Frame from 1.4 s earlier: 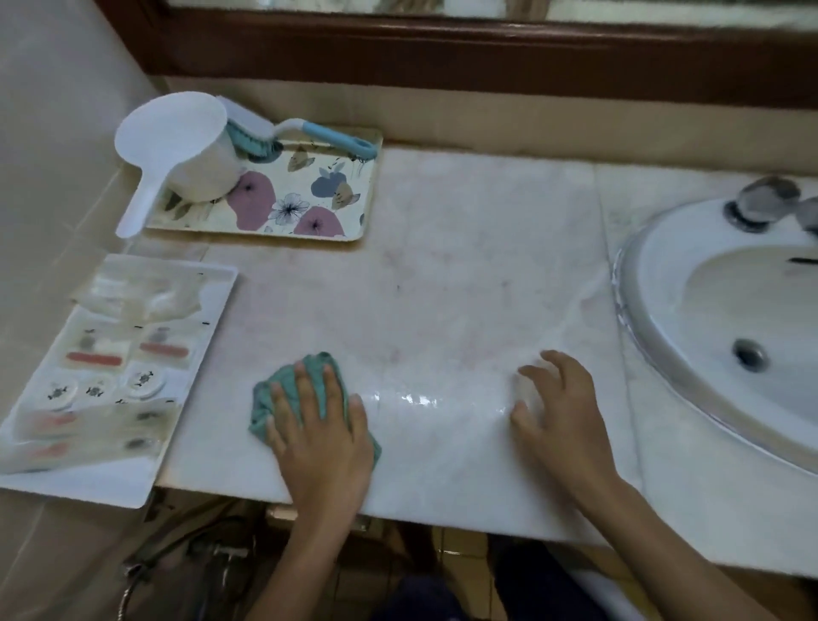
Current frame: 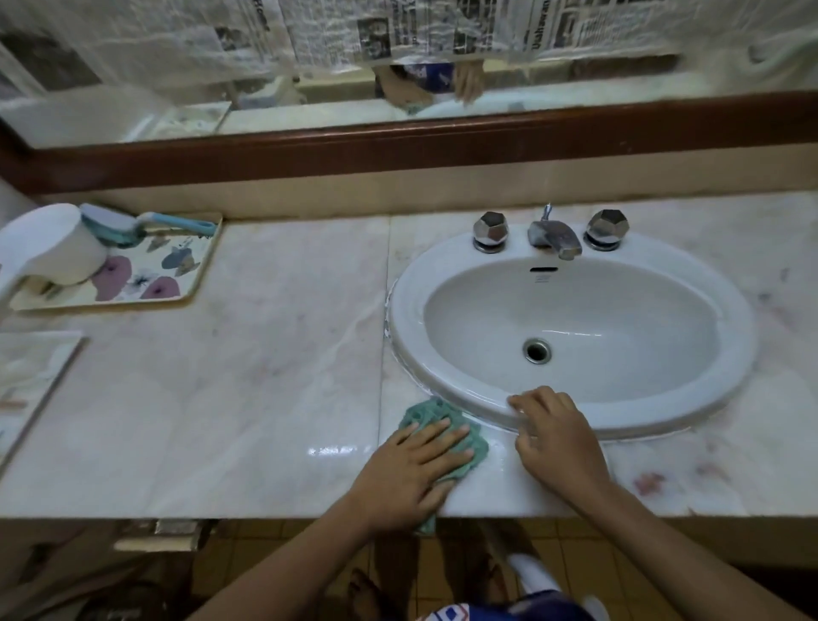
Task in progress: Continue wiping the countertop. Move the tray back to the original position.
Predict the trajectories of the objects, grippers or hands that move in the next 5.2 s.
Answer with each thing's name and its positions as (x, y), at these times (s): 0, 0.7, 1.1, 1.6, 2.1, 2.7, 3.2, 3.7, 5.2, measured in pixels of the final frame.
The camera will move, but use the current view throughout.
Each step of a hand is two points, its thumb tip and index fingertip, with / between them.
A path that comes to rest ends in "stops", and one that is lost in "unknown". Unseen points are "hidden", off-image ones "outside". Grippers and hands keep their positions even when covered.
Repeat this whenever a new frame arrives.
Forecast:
green cloth rag: (442, 442) (358, 419) (399, 431) (405, 409) (182, 392) (150, 354) stops
white tray of toiletries: (26, 391) (26, 391) (26, 391) (26, 391) (26, 391) (26, 391) (26, 391) outside (637, 528)
left hand: (446, 484)/(466, 449) (364, 434)/(375, 401) (393, 416)/(410, 389) (329, 420)/(333, 393) (81, 468)/(95, 446) (89, 458)/(85, 428) outside outside (488, 470)/(509, 464)
right hand: (526, 436)/(513, 409) (500, 437)/(505, 418) (415, 410)/(417, 424) (387, 403)/(360, 413) (174, 386)/(158, 400) (134, 370)/(141, 342) (35, 360)/(48, 337) (35, 337)/(35, 345) outside

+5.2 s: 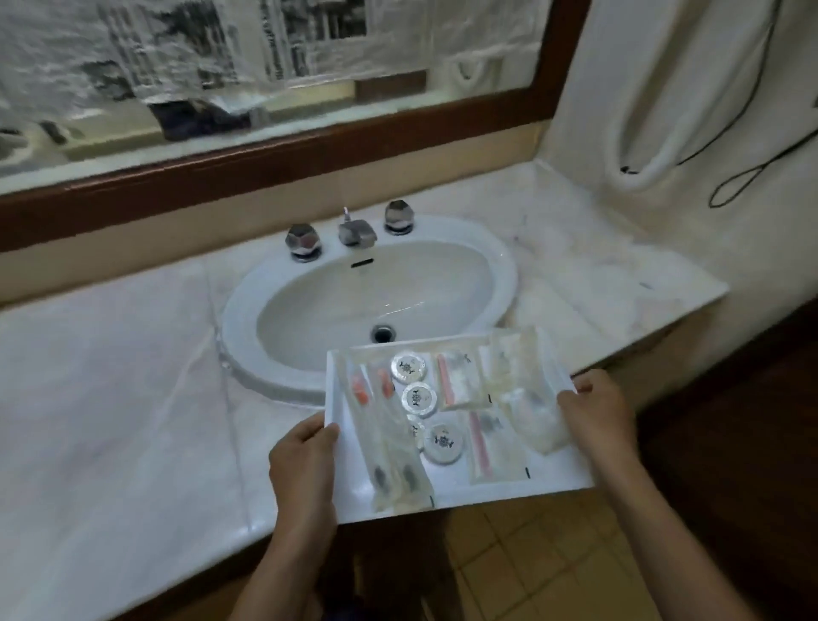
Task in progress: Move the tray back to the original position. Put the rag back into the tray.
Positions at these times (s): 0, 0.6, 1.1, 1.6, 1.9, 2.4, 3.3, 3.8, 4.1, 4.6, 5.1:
white tray of toiletries: (450, 420) (555, 280) (518, 178) (511, 171) (513, 168) (527, 153) hidden hidden hidden hidden hidden
left hand: (334, 433)/(348, 419) (464, 294)/(474, 281) (463, 202)/(456, 200) (473, 198)/(455, 199) (476, 197)/(448, 194) (441, 304)/(437, 280) outside outside outside outside outside
right hand: (567, 396)/(566, 394) (630, 286)/(632, 295) (556, 176)/(567, 180) (537, 171)/(547, 175) (537, 177)/(545, 171) (486, 276)/(472, 269) (69, 503)/(42, 495) outside outside outside outside

